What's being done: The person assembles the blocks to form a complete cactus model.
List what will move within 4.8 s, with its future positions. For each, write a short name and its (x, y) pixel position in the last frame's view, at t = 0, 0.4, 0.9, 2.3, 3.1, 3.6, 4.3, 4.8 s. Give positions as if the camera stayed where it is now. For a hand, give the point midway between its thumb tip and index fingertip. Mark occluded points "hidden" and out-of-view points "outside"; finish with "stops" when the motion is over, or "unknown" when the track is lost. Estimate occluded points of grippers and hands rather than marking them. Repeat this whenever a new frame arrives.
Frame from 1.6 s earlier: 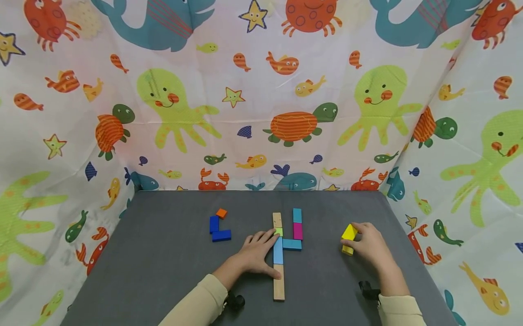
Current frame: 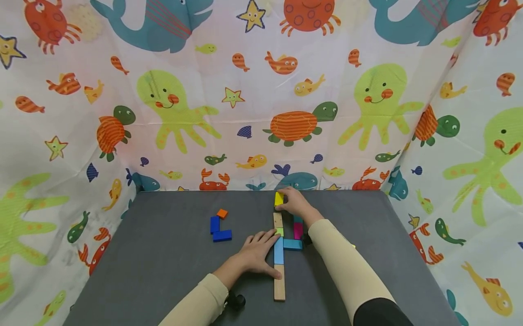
yellow cube: (350, 248) (350, 248) (350, 248) (350, 248) (350, 248) (349, 248) (330, 225) (317, 214)
right hand: (279, 198) (277, 202) (276, 201) (316, 220) (347, 245) (347, 247) (329, 225) (317, 214)

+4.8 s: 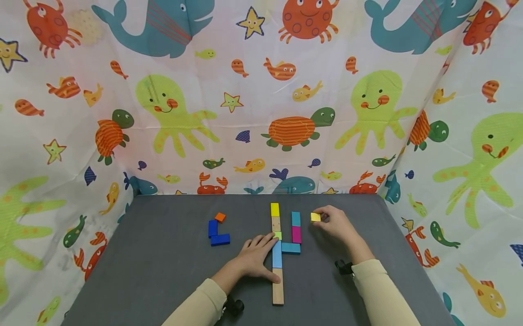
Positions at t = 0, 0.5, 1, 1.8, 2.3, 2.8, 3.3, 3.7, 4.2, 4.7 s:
yellow cube: (315, 217) (302, 206) (283, 197) (274, 198) stops
dark blue rectangular block: (221, 240) (221, 240) (221, 240) (221, 240) (221, 240) (221, 240) (221, 240) (221, 240) (222, 239) (248, 231)
right hand: (315, 217) (301, 206) (284, 197) (275, 198) (277, 192) (285, 204) (294, 233) stops

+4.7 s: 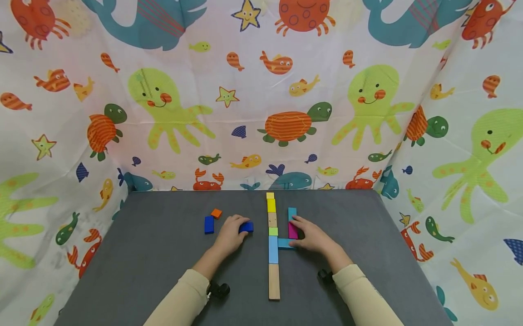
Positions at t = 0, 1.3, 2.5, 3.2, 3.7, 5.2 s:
dark blue rectangular block: (244, 227) (260, 226) stops
dark blue rectangular block: (209, 225) (209, 225) (211, 227) (230, 215) (248, 211) (253, 215)
left hand: (251, 225) (256, 220) (213, 226) (233, 214) (249, 211) (234, 208)

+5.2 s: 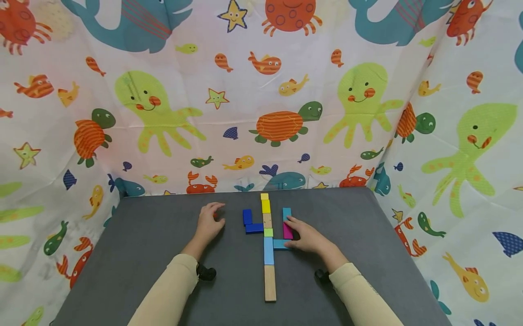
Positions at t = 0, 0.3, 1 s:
orange cube: hidden (211, 216) (221, 209)

